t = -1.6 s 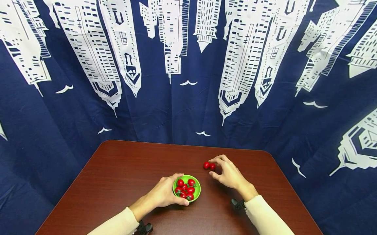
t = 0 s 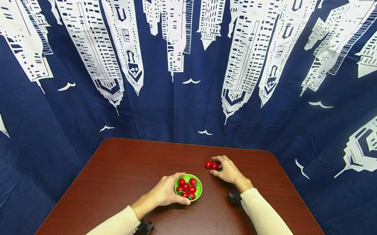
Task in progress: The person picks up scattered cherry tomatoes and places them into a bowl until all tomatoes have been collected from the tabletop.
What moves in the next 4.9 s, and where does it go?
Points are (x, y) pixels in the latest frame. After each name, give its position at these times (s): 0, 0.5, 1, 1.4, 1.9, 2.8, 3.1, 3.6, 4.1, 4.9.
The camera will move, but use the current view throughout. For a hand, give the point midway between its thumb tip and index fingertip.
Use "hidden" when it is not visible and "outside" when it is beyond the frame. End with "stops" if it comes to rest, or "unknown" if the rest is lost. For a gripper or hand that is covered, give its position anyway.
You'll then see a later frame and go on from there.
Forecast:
red cherry tomato: (214, 166) (215, 167) (216, 167) (217, 166) (216, 164) (206, 168) (201, 170) (195, 173) (191, 174) (188, 186)
right hand: (215, 166) (217, 167) (217, 167) (219, 166) (218, 165) (207, 169) (202, 171) (197, 175) (192, 176) (191, 175)

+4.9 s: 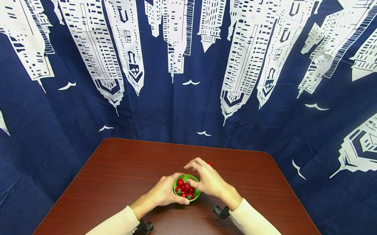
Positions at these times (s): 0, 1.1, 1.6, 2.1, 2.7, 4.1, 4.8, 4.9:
right hand: (190, 175) (199, 169) (205, 165) (207, 165) (208, 167) (210, 171) stops

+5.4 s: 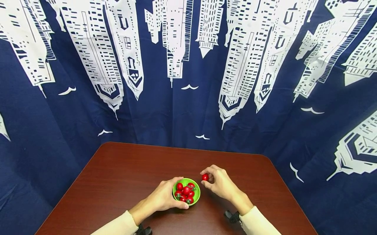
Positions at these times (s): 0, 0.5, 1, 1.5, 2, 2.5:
red cherry tomato: (205, 177) (203, 182) (198, 183) (196, 186) (193, 192) (193, 192)
right hand: (205, 179) (203, 183) (198, 185) stops

